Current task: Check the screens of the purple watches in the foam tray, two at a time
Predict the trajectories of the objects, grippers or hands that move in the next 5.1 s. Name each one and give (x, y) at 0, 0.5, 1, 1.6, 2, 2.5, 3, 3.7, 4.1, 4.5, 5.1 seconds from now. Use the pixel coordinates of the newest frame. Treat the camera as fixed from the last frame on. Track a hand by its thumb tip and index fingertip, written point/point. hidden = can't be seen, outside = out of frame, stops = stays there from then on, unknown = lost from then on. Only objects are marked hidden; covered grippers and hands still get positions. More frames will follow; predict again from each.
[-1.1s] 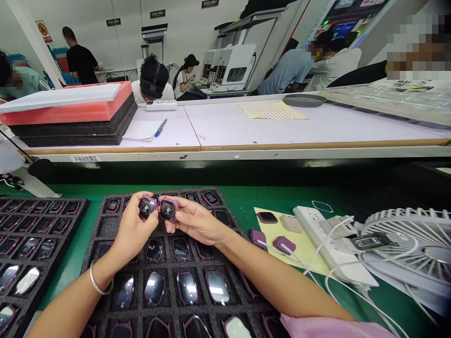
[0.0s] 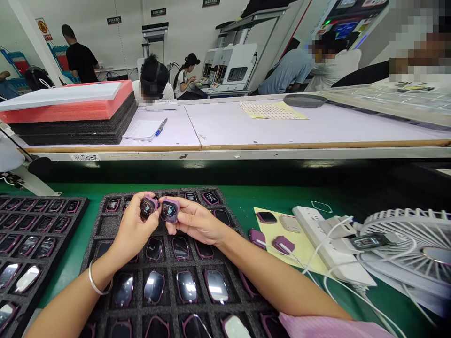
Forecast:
purple smartwatch: (148, 207) (148, 207) (149, 207) (148, 205) (154, 204) (156, 205) (157, 206) stops
purple smartwatch: (170, 211) (170, 211) (170, 212) (168, 207) (174, 202) stops
left hand: (158, 209)/(154, 197) (158, 210)/(155, 198) (159, 210)/(156, 198) (160, 207)/(154, 196) (154, 197)/(154, 190) (159, 207)/(156, 195) (161, 208)/(158, 197) (162, 213)/(159, 198) (159, 206)/(160, 199) stops
right hand: (178, 216)/(160, 201) (178, 215)/(160, 201) (179, 216)/(160, 203) (174, 209)/(160, 197) (174, 201)/(169, 193) (174, 208)/(170, 193) (172, 208)/(169, 195) (171, 213)/(169, 196) (172, 207)/(169, 198) stops

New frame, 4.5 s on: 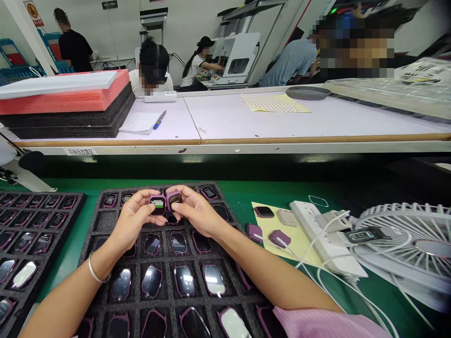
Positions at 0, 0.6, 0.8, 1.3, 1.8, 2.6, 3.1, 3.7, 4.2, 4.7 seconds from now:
purple smartwatch: (158, 205) (156, 203) (156, 201) (152, 214) (141, 247) (142, 186) (169, 184) (160, 176) (157, 185) (153, 196)
purple smartwatch: (175, 201) (173, 201) (174, 200) (170, 212) (177, 202) (184, 191) (207, 183) (192, 186) hidden (266, 199)
right hand: (170, 205)/(168, 193) (170, 203)/(165, 192) (171, 206)/(167, 191) (174, 230)/(162, 196) unknown

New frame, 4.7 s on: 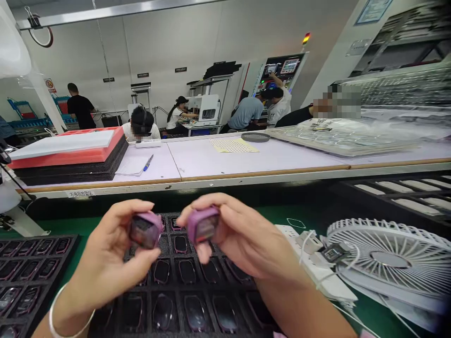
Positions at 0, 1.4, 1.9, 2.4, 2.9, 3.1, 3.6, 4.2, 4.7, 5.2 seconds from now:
purple smartwatch: (146, 230) (162, 218) (161, 218) (157, 161) (149, 121) (148, 120) (149, 121) (150, 126) (155, 203) (158, 231)
purple smartwatch: (204, 226) (179, 219) (178, 218) (179, 163) (169, 125) (168, 122) (172, 123) (174, 129) (174, 199) (175, 230)
left hand: (154, 272)/(143, 231) (161, 219)/(162, 207) (159, 220)/(161, 207) (153, 168)/(155, 147) (158, 133)/(147, 106) (159, 132)/(147, 105) (159, 132)/(148, 106) (162, 137)/(148, 110) (163, 208)/(156, 184) (164, 236)/(159, 218)
right hand: (221, 214)/(194, 215) (173, 223)/(172, 211) (174, 225)/(171, 209) (184, 152)/(174, 151) (172, 122)/(165, 113) (172, 135)/(164, 111) (176, 136)/(168, 110) (175, 142)/(169, 115) (177, 209)/(168, 187) (175, 235)/(168, 218)

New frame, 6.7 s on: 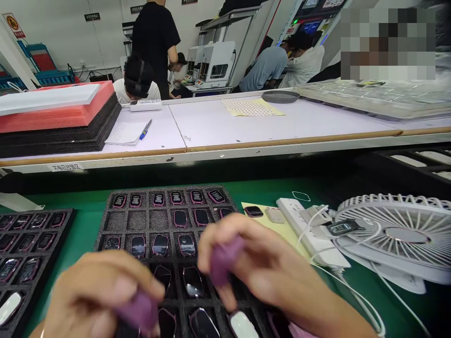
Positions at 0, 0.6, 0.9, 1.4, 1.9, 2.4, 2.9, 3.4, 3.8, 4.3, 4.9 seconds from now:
purple smartwatch: (137, 312) (119, 216) (117, 220) stops
purple smartwatch: (225, 259) (147, 216) (136, 218) (137, 220) hidden hidden hidden hidden hidden hidden hidden
purple smartwatch: (180, 219) (180, 219) (180, 219) (179, 219) (167, 190) (153, 199) (154, 202) stops
purple smartwatch: (202, 217) (202, 217) (202, 217) (201, 218) (188, 198) (170, 208) (173, 206) (175, 208) stops
left hand: (109, 307)/(118, 292) (123, 224)/(122, 203) (118, 225)/(121, 207) (183, 218)/(176, 217) (175, 190)/(170, 184) (162, 204)/(160, 188) (162, 206)/(159, 191) (163, 207)/(160, 193) stops
right hand: (241, 286)/(210, 253) (147, 229)/(138, 208) (132, 228)/(130, 210) (194, 212)/(203, 211) (179, 201)/(182, 197) (177, 213)/(167, 194) (179, 210)/(169, 194) (182, 214)/(168, 197) (184, 213)/(170, 196) stops

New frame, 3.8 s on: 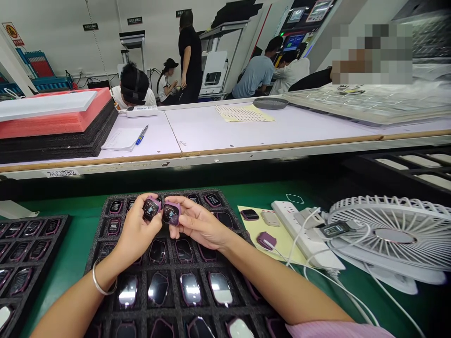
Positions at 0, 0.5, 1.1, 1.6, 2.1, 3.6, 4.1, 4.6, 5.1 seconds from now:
purple smartwatch: (151, 208) (152, 209) (152, 209) (153, 209) (153, 210) (162, 207) (162, 208) (164, 209) (165, 211)
purple smartwatch: (171, 214) (172, 214) (173, 215) (173, 214) (173, 214) (180, 206) stops
right hand: (179, 218)/(166, 201) (180, 218)/(167, 201) (181, 218)/(167, 202) (181, 218)/(168, 202) (182, 218)/(168, 201) (177, 209)/(173, 197) (177, 213)/(172, 198) (177, 212)/(175, 197) (178, 208)/(176, 198)

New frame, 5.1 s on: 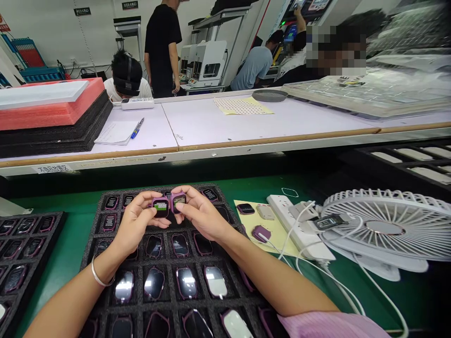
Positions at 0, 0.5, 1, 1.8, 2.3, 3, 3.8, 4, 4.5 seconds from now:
purple smartwatch: (161, 207) (161, 207) (159, 206) (158, 233) (155, 289) (155, 195) (156, 198) stops
purple smartwatch: (179, 202) (178, 202) (177, 203) (171, 211) (211, 310) (182, 192) (177, 198) stops
right hand: (174, 204)/(172, 194) (174, 209)/(172, 195) (174, 206)/(170, 194) (177, 230)/(167, 197) outside/(198, 310) (186, 188)/(177, 179) (179, 202)/(172, 187) (176, 209)/(171, 188) (177, 210)/(172, 188)

